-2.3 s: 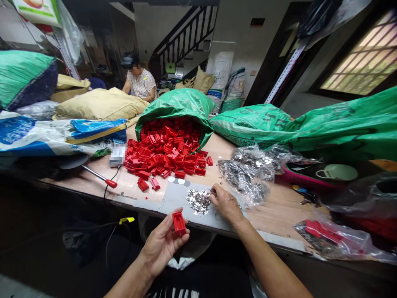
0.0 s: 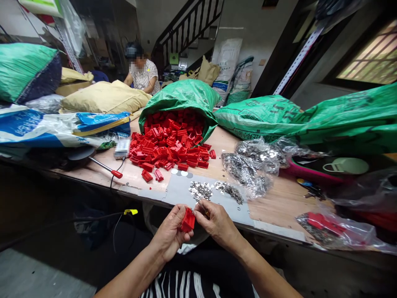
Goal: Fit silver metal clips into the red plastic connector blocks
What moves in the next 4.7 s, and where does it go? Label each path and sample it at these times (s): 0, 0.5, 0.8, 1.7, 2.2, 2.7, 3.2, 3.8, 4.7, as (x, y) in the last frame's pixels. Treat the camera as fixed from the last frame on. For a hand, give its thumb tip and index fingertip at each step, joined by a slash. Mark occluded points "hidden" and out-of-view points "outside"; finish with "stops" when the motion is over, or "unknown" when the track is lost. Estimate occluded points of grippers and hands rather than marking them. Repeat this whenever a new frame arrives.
red plastic connector block: (188, 220) (190, 223) (190, 223) (190, 224) (187, 221) (183, 215) (183, 215) (181, 211) (185, 208)
small silver metal clip: hidden hidden hidden hidden hidden hidden hidden (202, 202) (195, 211)
thin yellow-handled pick tool: hidden (207, 209) (205, 212) (204, 218) (204, 221) hidden hidden hidden (206, 210)
left hand: (186, 206)/(187, 209) (188, 209)/(192, 214) (189, 207)/(195, 212) (197, 230)/(197, 218) (191, 226)/(190, 215) (185, 217)/(185, 208) (185, 217)/(183, 204) (184, 213)/(182, 200) (185, 210)/(184, 195)
right hand: (196, 212)/(198, 217) (194, 213)/(200, 213) (196, 214)/(201, 214) (195, 221)/(198, 220) (195, 219)/(196, 217) (208, 204)/(205, 204) (201, 204)/(199, 204) (202, 201)/(200, 202) (195, 206)/(198, 208)

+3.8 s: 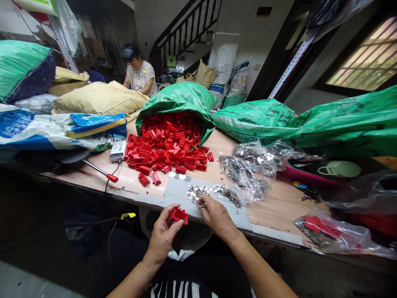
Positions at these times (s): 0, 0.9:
small silver metal clip: (200, 206) (193, 216)
right hand: (200, 206)/(198, 206) (193, 212)/(196, 213)

